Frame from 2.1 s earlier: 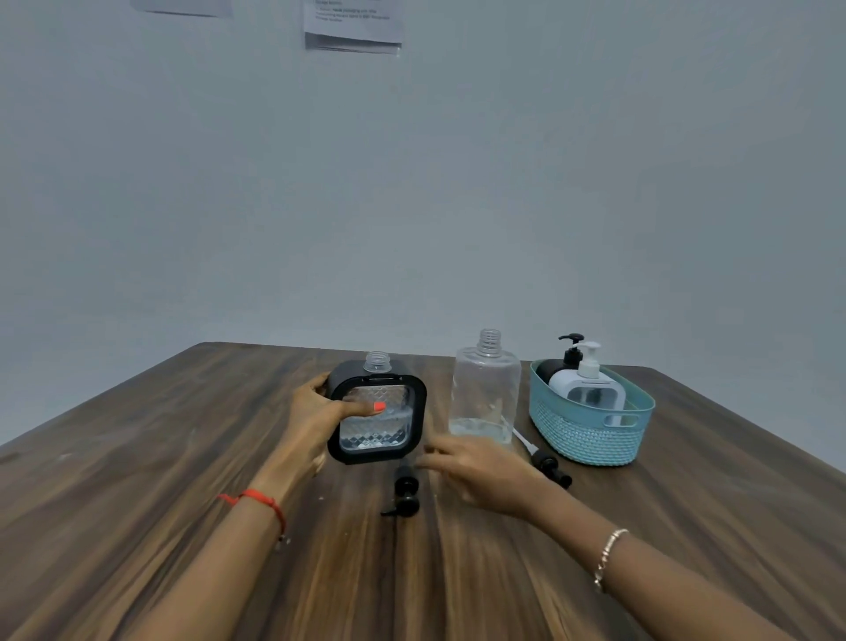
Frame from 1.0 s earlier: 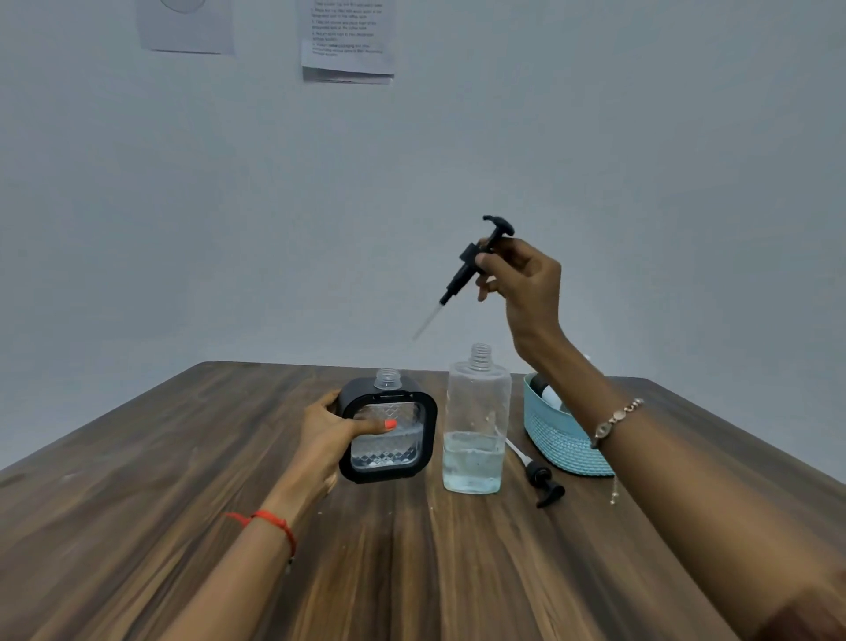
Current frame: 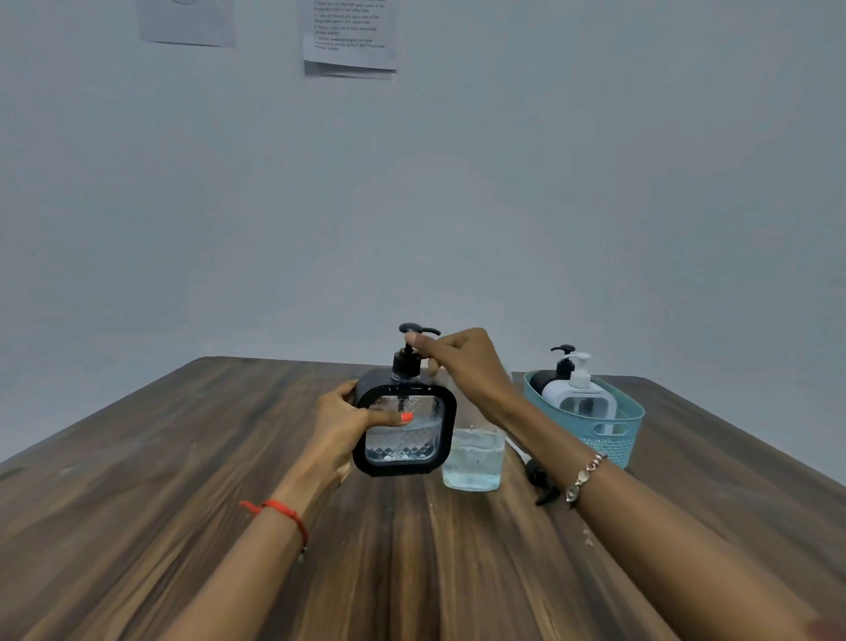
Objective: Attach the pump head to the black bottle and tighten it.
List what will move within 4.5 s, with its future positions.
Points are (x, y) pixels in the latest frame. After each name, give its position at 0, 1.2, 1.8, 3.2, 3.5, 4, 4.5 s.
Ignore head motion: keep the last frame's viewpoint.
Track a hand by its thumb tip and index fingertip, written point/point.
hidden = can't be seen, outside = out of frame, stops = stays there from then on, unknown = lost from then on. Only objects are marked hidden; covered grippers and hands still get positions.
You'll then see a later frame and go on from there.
black square bottle with clear window: (404, 424) (416, 426) (427, 431) (522, 410) (603, 379) (614, 376) (606, 381)
black round-top pump head: (408, 355) (418, 355) (429, 356) (527, 333) (610, 309) (620, 326) (614, 336)
left hand: (413, 423)/(391, 387) (422, 427)/(404, 386) (435, 428)/(414, 392) (524, 402)/(505, 371) (591, 363)/(579, 337) (606, 359)/(604, 343) (598, 365)/(594, 353)
right hand: (409, 336)/(431, 374) (404, 369)/(423, 369) (399, 375)/(439, 369) (551, 386)/(535, 345) (633, 357)/(620, 321) (636, 363)/(625, 332) (629, 372)/(618, 346)

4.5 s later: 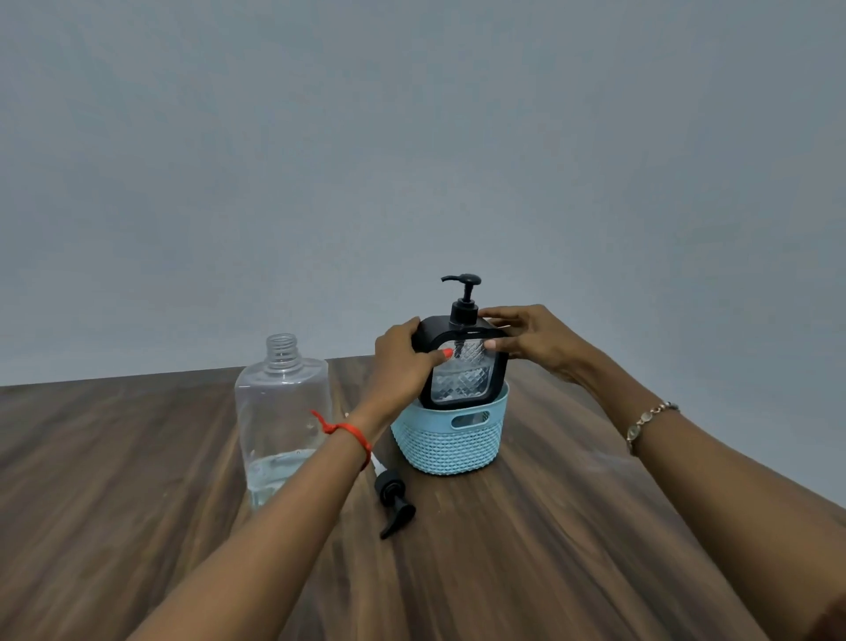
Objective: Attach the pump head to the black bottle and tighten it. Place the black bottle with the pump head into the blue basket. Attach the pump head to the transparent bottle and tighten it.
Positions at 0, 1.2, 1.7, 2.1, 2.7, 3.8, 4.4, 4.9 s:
black square bottle with clear window: (461, 362) (461, 397) (453, 400) (328, 448) stops
black round-top pump head: (464, 307) (459, 367) (453, 369) (428, 372) stops
black pump head with long tube: (390, 489) (390, 489) (390, 489) (390, 489) (388, 333) (288, 308) (288, 331) (285, 330)
tall transparent bottle: (284, 426) (284, 426) (284, 426) (284, 426) (284, 426) (287, 446) stops
left hand: (448, 345)/(444, 330) (438, 404)/(429, 399) (448, 392)/(427, 404) (382, 392)/(384, 385) (255, 402)/(212, 361) (293, 403)/(275, 362) (292, 406)/(276, 362) (289, 403)/(270, 357)
right hand: (487, 348)/(476, 316) (480, 399)/(472, 371) (493, 385)/(478, 368) (416, 453)/(383, 444) (365, 336)/(369, 337) (247, 307)/(293, 327) (261, 349)/(277, 329) (238, 346)/(280, 330)

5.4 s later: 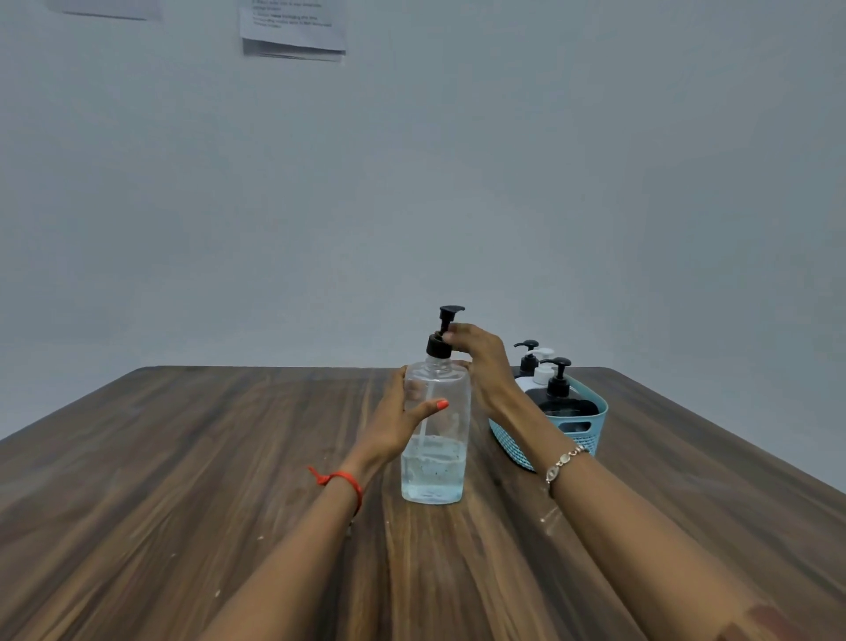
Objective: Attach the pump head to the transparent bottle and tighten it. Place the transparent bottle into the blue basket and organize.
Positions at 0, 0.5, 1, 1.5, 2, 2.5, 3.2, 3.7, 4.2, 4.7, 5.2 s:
black pump head with long tube: (440, 342) (438, 342) (438, 340) (436, 342) (435, 343) (438, 343) (439, 343) (439, 343) (440, 343) (439, 347) (476, 291)
tall transparent bottle: (436, 431) (435, 431) (434, 431) (434, 432) (434, 431) (435, 432) (435, 433) (436, 430) (435, 433) (435, 433) (464, 387)
left hand: (448, 394)/(426, 361) (448, 395)/(424, 360) (449, 396)/(422, 361) (449, 395)/(423, 359) (448, 394)/(422, 358) (449, 397)/(425, 361) (450, 395)/(417, 358) (450, 396)/(424, 362) (449, 396)/(423, 360) (420, 433)/(415, 399) (447, 382)/(456, 363)
right hand: (440, 337)/(436, 336) (430, 345)/(427, 339) (419, 345)/(432, 341) (410, 354)/(434, 340) (424, 344)/(427, 338) (424, 353)/(424, 346) (406, 350)/(427, 345) (427, 352)/(425, 344) (421, 349)/(427, 341) (441, 436)/(464, 391) (476, 384)/(498, 340)

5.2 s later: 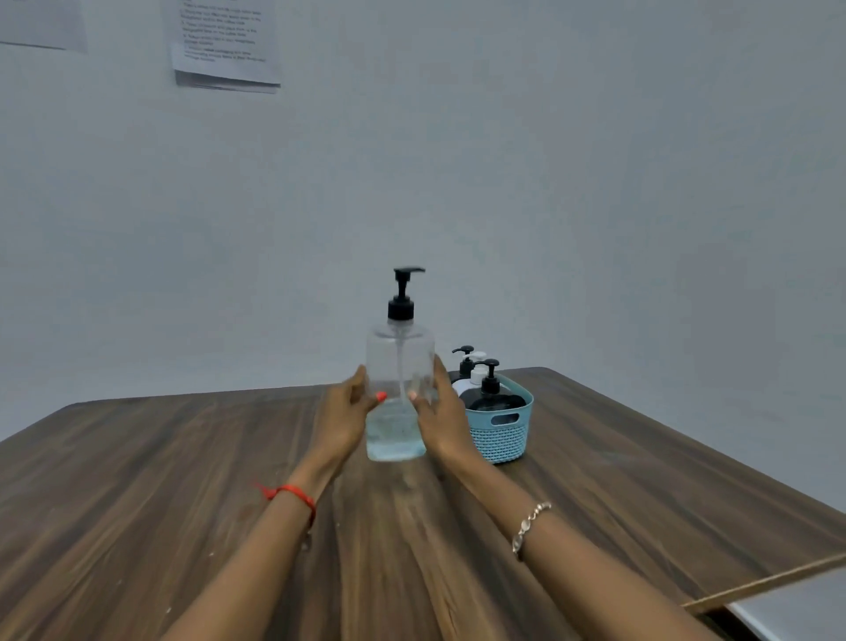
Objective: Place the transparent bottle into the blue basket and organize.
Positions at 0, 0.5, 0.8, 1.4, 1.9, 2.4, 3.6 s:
black square bottle with clear window: (493, 400) (493, 400) (493, 400) (493, 400) (493, 400) (402, 428) (348, 444)
black round-top pump head: (490, 381) (490, 381) (490, 381) (490, 381) (490, 381) (402, 401) (350, 414)
black pump head with long tube: (400, 305) (477, 218) (486, 273) (478, 312) stops
tall transparent bottle: (399, 391) (473, 277) (484, 321) (478, 352) stops
blue woven plastic basket: (496, 428) (496, 428) (496, 428) (496, 428) (485, 440) (403, 463) (351, 476)
left hand: (384, 389)/(391, 370) (460, 277)/(463, 268) (467, 320)/(470, 311) (462, 354)/(464, 350) (456, 397)/(464, 400) (361, 434)/(373, 425) (293, 458)/(312, 458)
right hand: (410, 388)/(428, 347) (481, 277)/(494, 248) (492, 322)/(498, 304) (486, 359)/(497, 341) (508, 399)/(503, 406) (443, 425)/(440, 422) (387, 422)/(392, 435)

